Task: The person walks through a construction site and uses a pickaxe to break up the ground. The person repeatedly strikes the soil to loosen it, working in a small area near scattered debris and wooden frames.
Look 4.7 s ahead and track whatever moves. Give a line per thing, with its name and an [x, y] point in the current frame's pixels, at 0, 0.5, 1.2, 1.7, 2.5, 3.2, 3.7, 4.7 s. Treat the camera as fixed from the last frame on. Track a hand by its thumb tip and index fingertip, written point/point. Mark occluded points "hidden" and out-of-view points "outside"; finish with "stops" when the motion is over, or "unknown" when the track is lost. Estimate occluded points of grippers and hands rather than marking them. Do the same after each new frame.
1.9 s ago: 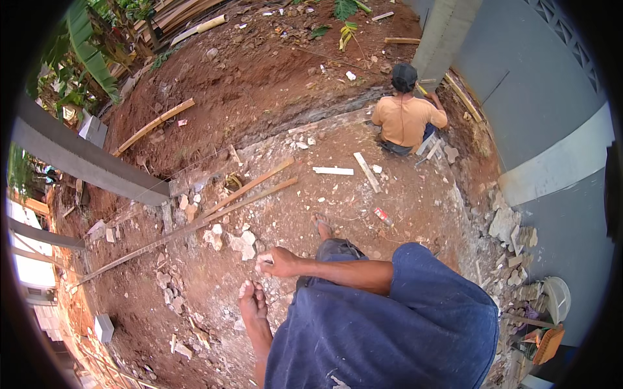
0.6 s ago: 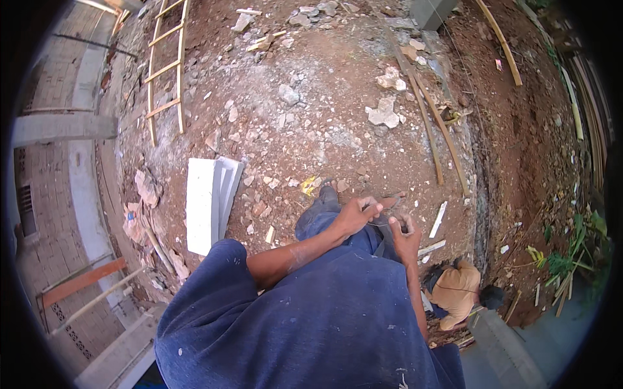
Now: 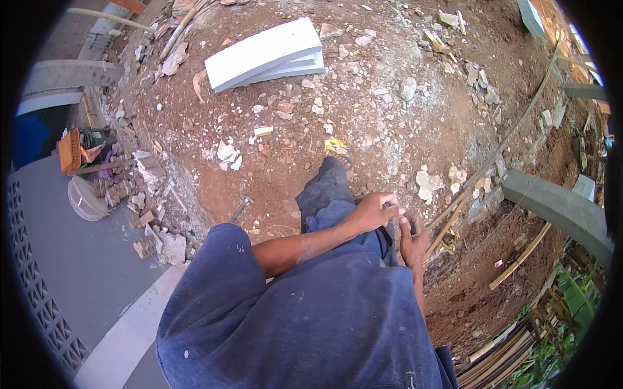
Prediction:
left hand: [403, 210]/[396, 213] [403, 229]/[402, 230] [392, 197]/[392, 199] [465, 98]/[462, 104] [485, 79]/[477, 78] [497, 54]/[494, 49] [479, 5]/[458, 1] outside/[461, 2]
right hand: [403, 219]/[406, 220] [415, 225]/[416, 220] [405, 191]/[405, 186] [476, 122]/[476, 117] [491, 101]/[487, 98] [490, 77]/[486, 79] [473, 30]/[474, 35] [465, 37]/[490, 32]

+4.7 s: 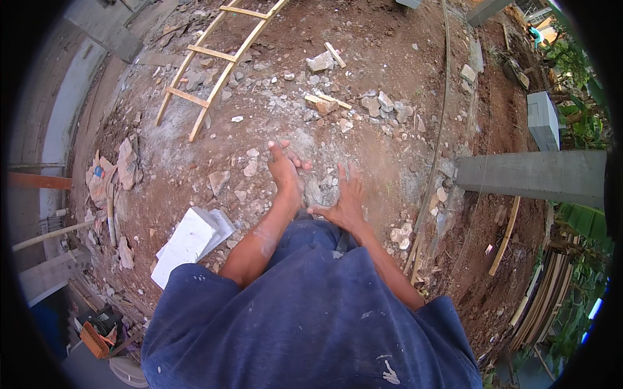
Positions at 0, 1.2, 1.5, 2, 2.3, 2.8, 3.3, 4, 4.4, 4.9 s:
left hand: [270, 143]/[288, 144] [401, 148]/[400, 154] [368, 102]/[369, 110] [345, 64]/[331, 61] [390, 55]/[381, 59] [407, 0]/[404, 3] outside outside outside outside
right hand: [311, 209]/[341, 163] [430, 174]/[433, 166] [430, 135]/[434, 126] [440, 100]/[439, 102] [460, 57]/[459, 59] [465, 22]/[465, 24] [455, 2]/[455, 4] outside outside outside

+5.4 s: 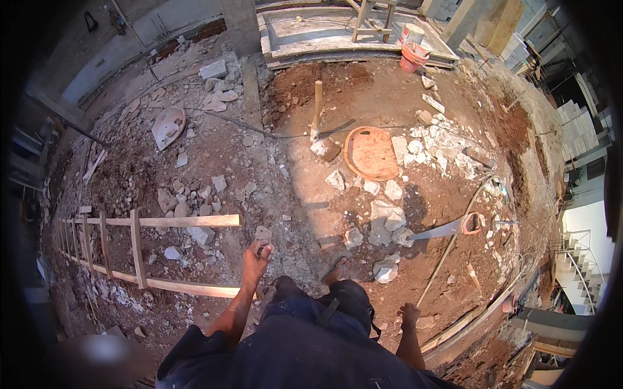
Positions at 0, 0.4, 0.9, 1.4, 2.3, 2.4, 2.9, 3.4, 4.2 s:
wooden-handled hoe (pickaxe): [317, 119] [317, 119] [317, 119] [316, 120] [311, 172] [310, 182] [336, 243] [235, 322] [141, 376]
left hand: [260, 250]/[256, 247] [239, 237]/[222, 242] [238, 235]/[224, 249] [240, 240]/[225, 248] [363, 297]/[364, 301] [365, 307]/[366, 309] [393, 327]/[393, 325] [391, 339]/[392, 337] outside
right hand: [394, 301]/[393, 303] [405, 151]/[403, 155] [321, 95]/[329, 87] [325, 105]/[327, 104] [339, 140]/[329, 147] [338, 144]/[326, 153] [342, 216]/[336, 221] [294, 283]/[293, 283] [137, 363]/[137, 363]

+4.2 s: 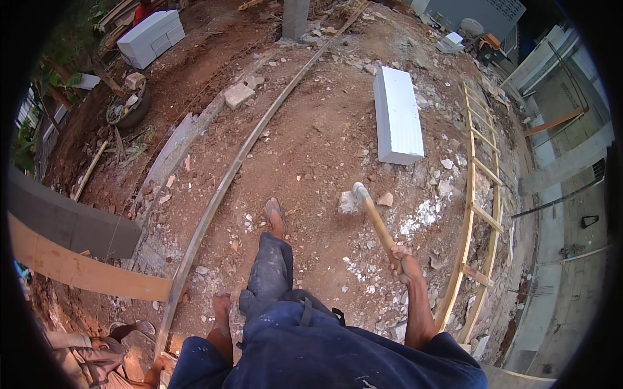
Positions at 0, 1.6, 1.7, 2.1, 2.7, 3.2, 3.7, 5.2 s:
wooden-handled hoe (pickaxe): [375, 219] hidden hidden hidden hidden hidden [408, 34] [417, 19]
left hand: [233, 294]/[232, 292] [319, 36]/[319, 39] [320, 37]/[319, 39] [331, 28]/[330, 29] [358, 39]/[357, 41] [352, 34]/[347, 36] [350, 26]/[349, 27] [392, 3]/[391, 4]
right hand: [397, 255]/[396, 251] [378, 104]/[374, 108] [376, 100]/[373, 103] [378, 76]/[375, 78] [390, 66]/[388, 67] [396, 53]/[395, 54] [413, 34]/[412, 35] [420, 18]/[421, 21]

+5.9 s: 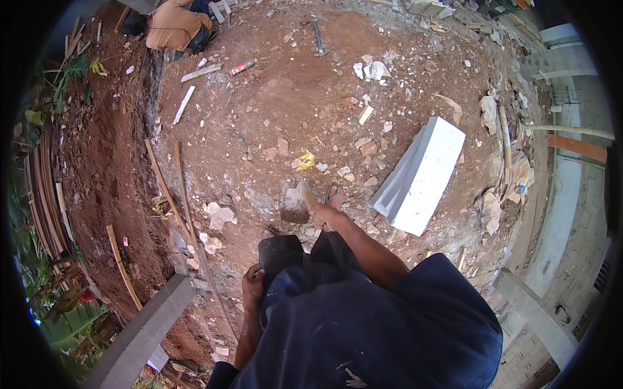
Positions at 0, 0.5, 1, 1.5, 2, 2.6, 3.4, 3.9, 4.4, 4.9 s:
wooden-handled hoe (pickaxe): [308, 197] [342, 114] [306, 78] [279, 92] [346, 26] [353, 17] [270, 63] [289, 67] [313, 57] [254, 45]
left hand: [263, 270]/[261, 265] [271, 243]/[273, 243] [316, 81]/[322, 90] [285, 82]/[289, 84] [354, 3]/[345, 17] [399, 42]/[382, 46] [330, 60]/[326, 67] [349, 58]/[347, 69] [393, 62]/[391, 69] [321, 53]/[314, 58]
right hand: [310, 210]/[312, 215] [333, 135]/[334, 142] [316, 92]/[323, 102] [283, 57]/[301, 79] [313, 34]/[322, 34] [329, 14]/[331, 13] [258, 72]/[259, 69] [285, 73]/[287, 72] [317, 67]/[317, 65] [236, 53]/[236, 51]

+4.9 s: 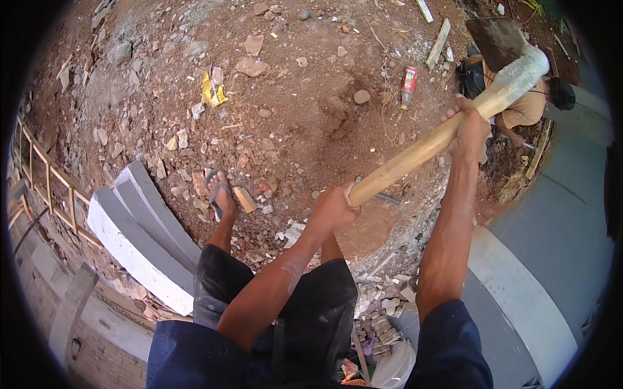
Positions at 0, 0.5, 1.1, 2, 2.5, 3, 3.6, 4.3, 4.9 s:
wooden-handled hoe (pickaxe): [446, 133] [341, 212] [354, 152] [348, 189] [422, 162] [300, 207] [271, 151] [288, 164] [303, 203]
metal claw hammer: [386, 198] [386, 198] [386, 198] [386, 198] [386, 198] [386, 198] [380, 195] [372, 227] [379, 248]
left hand: [357, 210]/[356, 193] [270, 304]/[264, 293] [308, 236]/[305, 221] [284, 282]/[278, 270] [320, 239]/[316, 227] [260, 311]/[253, 308] [238, 276]/[224, 269] [300, 266]/[263, 261] [287, 311]/[275, 295]
right hand: [456, 100]/[458, 102] [322, 212]/[324, 214] [354, 132]/[355, 134] [336, 183]/[335, 186] [410, 141]/[410, 145] [290, 206]/[289, 216] [358, 190]/[359, 185] [361, 231]/[366, 227] [293, 202]/[293, 207]

